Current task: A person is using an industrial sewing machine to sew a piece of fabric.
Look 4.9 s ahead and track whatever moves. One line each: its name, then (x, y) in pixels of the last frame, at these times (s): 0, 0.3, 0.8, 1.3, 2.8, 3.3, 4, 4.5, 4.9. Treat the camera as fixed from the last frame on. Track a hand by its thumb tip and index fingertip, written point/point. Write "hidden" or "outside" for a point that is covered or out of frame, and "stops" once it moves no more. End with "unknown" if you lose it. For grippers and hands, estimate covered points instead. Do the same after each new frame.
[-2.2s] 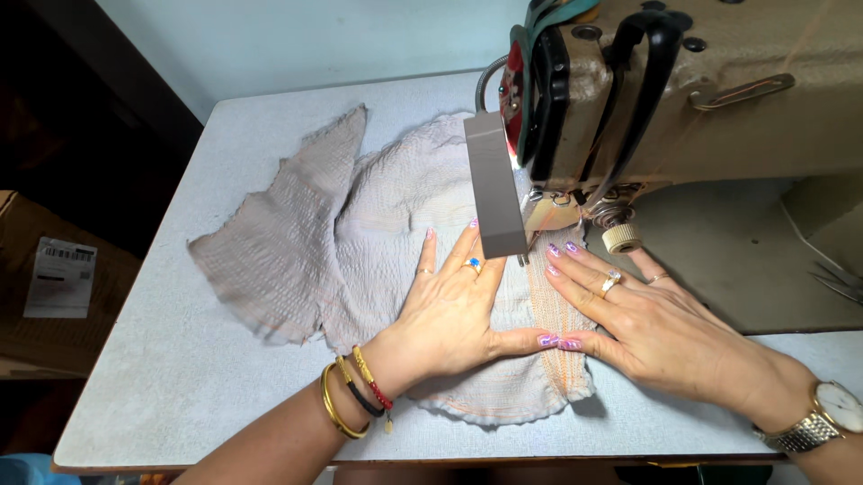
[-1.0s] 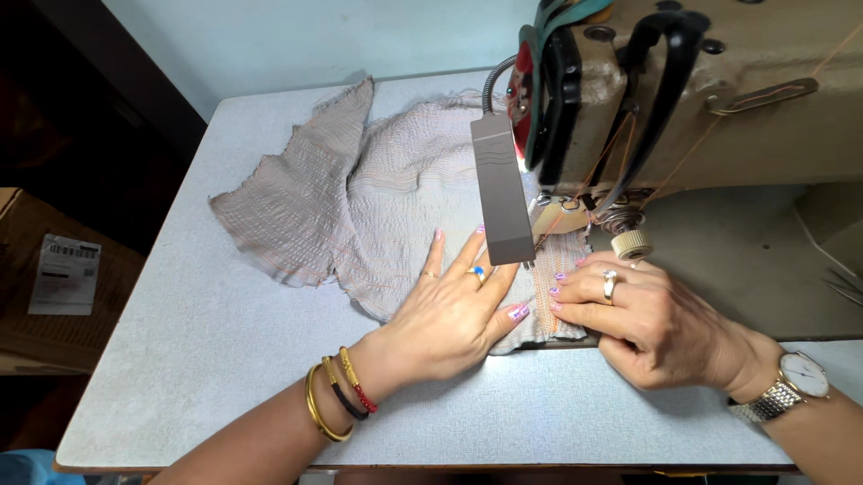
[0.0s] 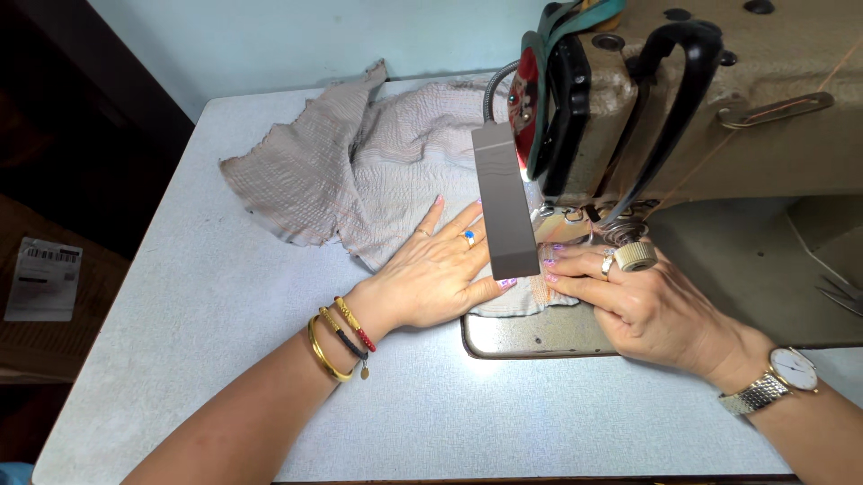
grey crinkled fabric with orange stitching: (398, 191) (399, 174) (398, 153) (393, 144) (566, 396) (590, 392) (616, 382) (628, 371) (629, 367)
left hand: (512, 284)/(523, 223) (510, 265)/(531, 215) (499, 198)/(496, 190) (481, 192)/(475, 160) (514, 375)/(506, 300) (544, 377)/(516, 292) (550, 340)/(514, 269) (541, 310)/(528, 227) (549, 286)/(517, 219)
right hand: (610, 289)/(549, 279) (608, 278)/(543, 269) (610, 273)/(544, 247) (615, 278)/(556, 255) (636, 344)/(659, 355) (654, 314)/(675, 325) (667, 269)/(684, 279) (666, 228)/(677, 231) (616, 243)/(611, 243)

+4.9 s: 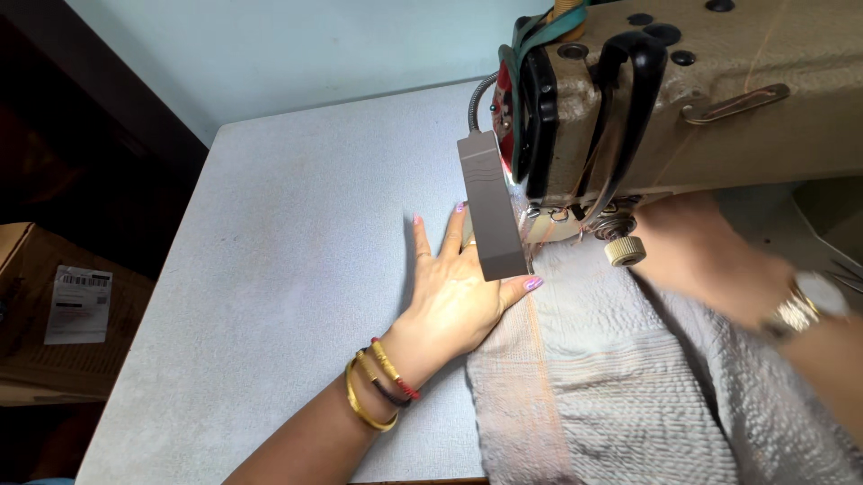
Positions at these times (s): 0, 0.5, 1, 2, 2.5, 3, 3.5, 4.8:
grey crinkled fabric with orange stitching: (627, 357) (652, 352) (658, 351) (657, 343) (665, 318) (675, 307) (668, 280) (654, 271)
left hand: (543, 282)/(510, 219) (566, 372)/(509, 287) (559, 343)/(505, 265) (542, 281)/(533, 212) (556, 333)/(513, 254) (557, 357)/(507, 264) (547, 325)/(508, 247) (547, 315)/(506, 292)
right hand: (606, 236)/(602, 236) (574, 346)/(551, 287) (569, 322)/(549, 263) (558, 257)/(546, 238) (579, 280)/(553, 248) (571, 322)/(556, 262) (564, 289)/(549, 238) (694, 347)/(673, 281)

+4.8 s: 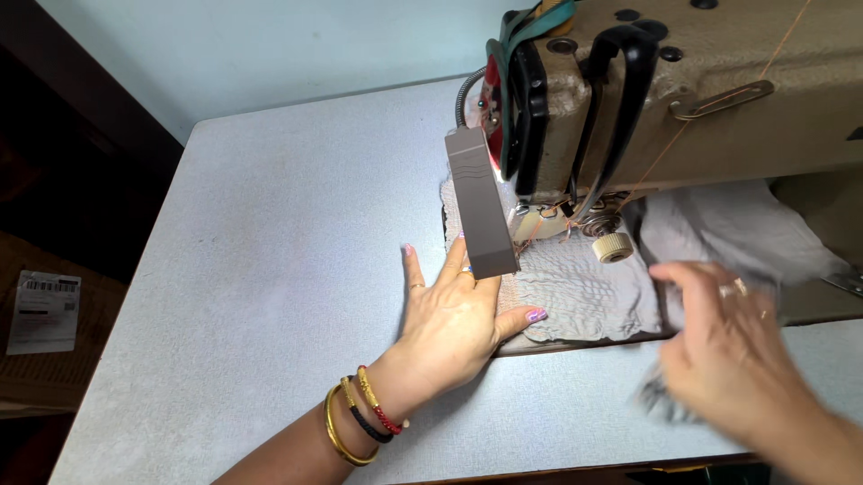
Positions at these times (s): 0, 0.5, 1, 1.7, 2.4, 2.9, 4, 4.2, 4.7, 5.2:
grey crinkled fabric with orange stitching: (641, 269) (646, 253) (642, 248) (644, 228) (665, 215) (414, 171) (378, 381) (384, 381) (381, 366) (378, 351)
left hand: (537, 314)/(496, 291) (534, 321)/(508, 312) (517, 324)/(510, 304) (509, 291)/(505, 284) (499, 196)/(482, 168) (444, 211)/(418, 182) (570, 432)/(518, 324) (579, 431)/(503, 298) (567, 391)/(488, 277) (553, 352)/(494, 239)
right hand: (679, 344)/(659, 278) (560, 343)/(542, 296) (554, 354)/(548, 286) (549, 321)/(542, 251) (542, 291)/(534, 242) (576, 290)/(545, 275) (576, 313)/(568, 294) (573, 307)/(558, 285) (572, 310)/(546, 260) (574, 314)/(550, 267)

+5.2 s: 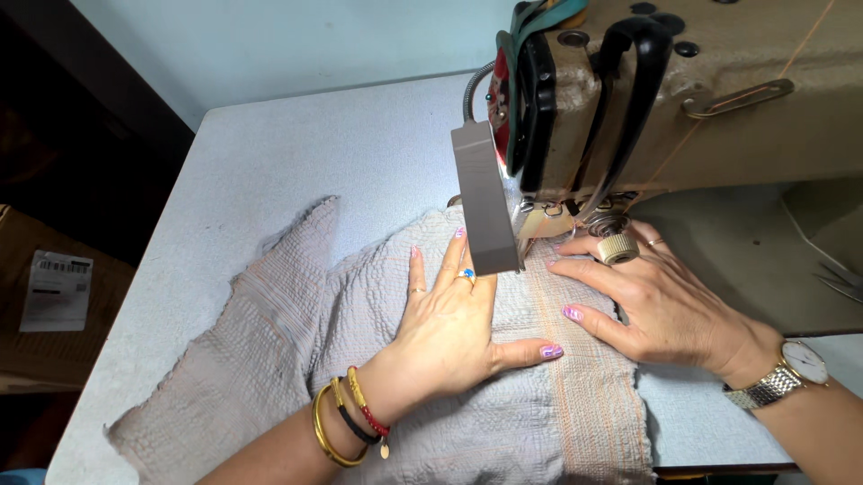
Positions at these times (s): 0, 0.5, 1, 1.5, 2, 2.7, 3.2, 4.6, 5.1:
grey crinkled fabric with orange stitching: (378, 344) (388, 328) (396, 331) (385, 320) (382, 305) (384, 275) (384, 246) (386, 208) (383, 191)
left hand: (554, 353)/(499, 236) (544, 321)/(528, 218) (538, 285)/(533, 199) (579, 401)/(497, 275) (575, 368)/(499, 247) (560, 320)/(544, 214) (551, 283)/(560, 213) (509, 286)/(511, 236) (508, 271)/(519, 213)
right hand: (578, 315)/(555, 267) (575, 305)/(546, 248) (575, 304)/(552, 253) (576, 331)/(552, 276) (582, 310)/(548, 255) (585, 294)/(550, 249) (581, 301)/(552, 275) (564, 300)/(544, 282) (563, 284)/(546, 284)

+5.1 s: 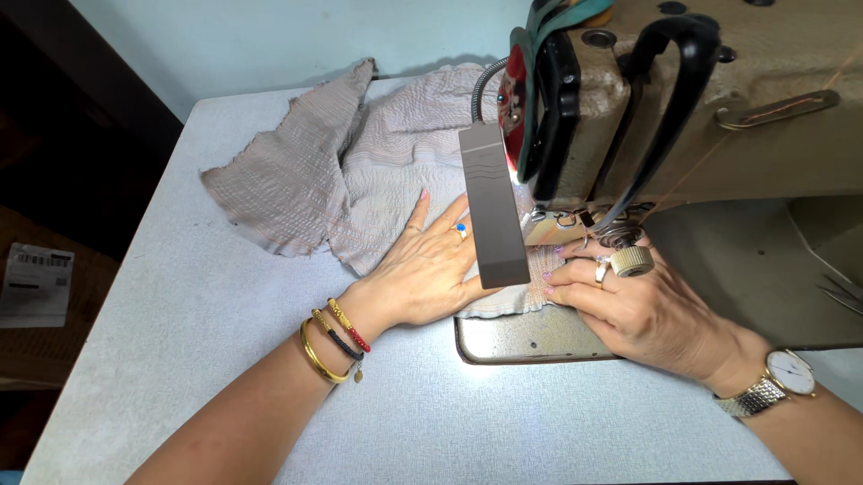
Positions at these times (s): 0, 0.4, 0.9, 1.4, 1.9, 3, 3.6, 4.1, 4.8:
grey crinkled fabric with orange stitching: (382, 193) (381, 173) (376, 156) (344, 204) (366, 391) (608, 393) (616, 384) (622, 375) (620, 392)
left hand: (512, 279)/(523, 218) (504, 260)/(512, 224) (484, 212)/(492, 165) (411, 261)/(374, 210) (446, 291)/(431, 274) (563, 395)/(518, 295) (555, 354)/(514, 262) (549, 323)/(515, 249) (543, 319)/(520, 233)
right hand: (569, 294)/(551, 294) (572, 280)/(548, 279) (585, 271)/(542, 255) (551, 347)/(511, 322) (525, 440)/(517, 456) (666, 311)/(668, 315) (665, 260)/(657, 277) (673, 235)/(685, 260) (584, 350)/(557, 282)

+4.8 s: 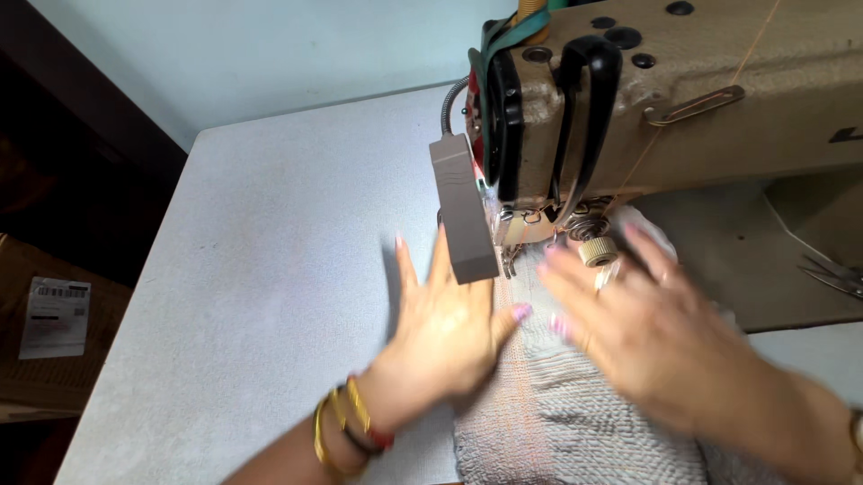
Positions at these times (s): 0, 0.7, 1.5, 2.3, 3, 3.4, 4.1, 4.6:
grey crinkled fabric with orange stitching: (600, 370) (605, 361) (605, 355) (617, 340) (619, 325) (622, 300) (620, 284) (619, 283)
left hand: (528, 309)/(501, 230) (548, 361)/(484, 277) (531, 309)/(505, 228) (523, 298)/(519, 211) (540, 349)/(495, 252) (531, 318)/(502, 230) (524, 288)/(522, 209) (494, 322)/(488, 284)
right hand: (563, 333)/(534, 272) (565, 371)/(538, 304) (552, 315)/(533, 255) (545, 278)/(528, 234) (552, 330)/(538, 273) (549, 307)/(535, 252) (544, 267)/(556, 258) (551, 321)/(538, 261)

